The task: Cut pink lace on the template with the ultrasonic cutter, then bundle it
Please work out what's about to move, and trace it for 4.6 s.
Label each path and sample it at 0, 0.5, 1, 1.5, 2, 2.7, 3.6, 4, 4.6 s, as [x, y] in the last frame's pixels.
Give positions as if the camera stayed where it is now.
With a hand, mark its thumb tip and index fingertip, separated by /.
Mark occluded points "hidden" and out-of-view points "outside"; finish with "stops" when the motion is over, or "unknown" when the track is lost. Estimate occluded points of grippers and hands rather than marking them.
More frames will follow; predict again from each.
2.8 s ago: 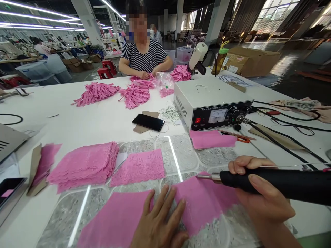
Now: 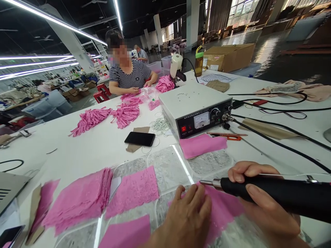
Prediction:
black handheld ultrasonic cutter: [277, 193] [282, 192] [284, 191] [286, 190] [283, 189] [308, 193] [323, 202] [317, 198] outside
left hand: [207, 212]/[211, 200] [207, 212]/[210, 197] [208, 211]/[210, 197] [207, 210]/[210, 196] [208, 209]/[210, 196] [207, 209]/[210, 196] [209, 209]/[213, 192] [208, 208]/[212, 192] [208, 208]/[214, 194]
right hand: [247, 180]/[251, 177] [257, 179]/[259, 173] [253, 178]/[254, 171] [253, 177]/[254, 171] [249, 177]/[250, 172] [273, 179]/[270, 173] [289, 188]/[285, 182] [278, 185]/[277, 183] [315, 193]/[310, 187]

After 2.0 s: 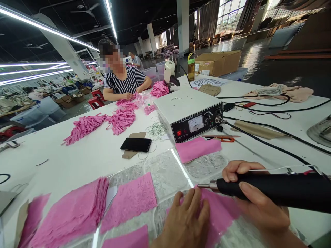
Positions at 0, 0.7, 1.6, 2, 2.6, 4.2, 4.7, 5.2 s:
black handheld ultrasonic cutter: [273, 189] [295, 192] [309, 200] [303, 197] outside hidden hidden hidden
pink lace panel with lining: [212, 214] [213, 211] [214, 214] [214, 213] [214, 214] [217, 220] [204, 236] outside
left hand: [207, 214]/[208, 200] [206, 215]/[208, 201] [207, 215]/[210, 196] [206, 214]/[210, 197] [206, 214]/[212, 199] [209, 207]/[216, 206] [222, 209]/[218, 212] outside
right hand: [242, 179]/[242, 175] [263, 180]/[261, 174] [278, 188]/[275, 182] [268, 186]/[268, 184] [301, 191]/[297, 186] unknown

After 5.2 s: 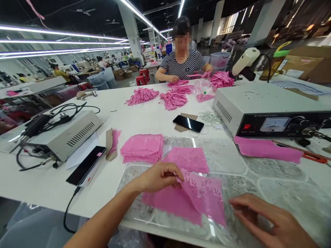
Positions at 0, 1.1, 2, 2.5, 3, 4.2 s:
pink lace panel with lining: [203, 194] [178, 200] [143, 132] [143, 145] stops
pink lace panel with lining: [168, 203] [187, 204] [148, 132] hidden hidden hidden
pink lace piece: [187, 159] [187, 159] [187, 159] [183, 160] [185, 160] [182, 173]
left hand: [183, 181]/[183, 184] [144, 208]/[151, 202] [128, 138]/[128, 134] [160, 170]/[162, 173] [163, 166]/[164, 169] [156, 170]/[159, 174]

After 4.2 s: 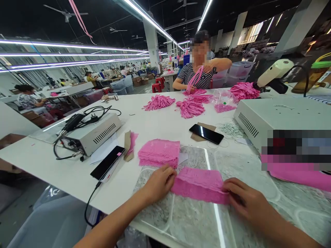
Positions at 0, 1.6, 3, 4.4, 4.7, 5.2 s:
pink lace piece: [200, 185] [197, 224] [206, 205] stops
pink lace piece: hidden [199, 184] [201, 169] [267, 194] [280, 202] [271, 210]
left hand: [172, 176]/[175, 181] [162, 222]/[168, 229] [188, 181]/[195, 178] [242, 202]/[241, 196] [248, 205]/[256, 197] [262, 231]/[262, 235]
right hand: [228, 193]/[221, 194] [231, 235]/[215, 239] [200, 174]/[200, 180] [316, 222]/[315, 236] outside outside/[321, 232]

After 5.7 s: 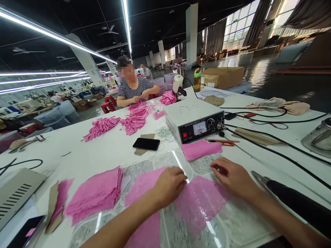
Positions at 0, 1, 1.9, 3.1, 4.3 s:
plain pink lining piece: hidden [205, 151] [204, 153] [200, 202] [197, 211]
plain pink lining piece: [201, 149] [205, 149] [203, 151] [200, 197] [203, 206]
left hand: [185, 182]/[187, 183] [193, 155]/[192, 151] [195, 153]/[192, 147] [194, 229]/[196, 227] [222, 185]/[229, 190]
right hand: [213, 168]/[211, 170] [191, 158]/[194, 158] [192, 151]/[195, 151] [228, 190]/[218, 190] [236, 188]/[232, 190]

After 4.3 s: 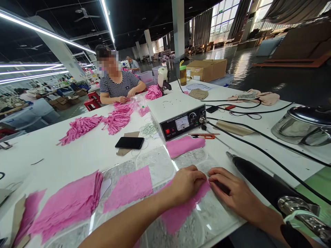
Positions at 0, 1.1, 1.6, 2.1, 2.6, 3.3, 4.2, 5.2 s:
plain pink lining piece: [182, 204] [205, 185] [205, 185] [205, 185] [205, 185] [196, 192] [187, 194] [194, 196]
plain pink lining piece: [182, 203] [166, 203] outside outside outside outside stops
left hand: [201, 179]/[207, 183] [139, 200]/[142, 201] outside outside outside [154, 244]/[163, 232] [179, 227]/[187, 222] [172, 237]/[182, 227]
right hand: [213, 181]/[209, 184] [169, 218]/[173, 218] outside unknown

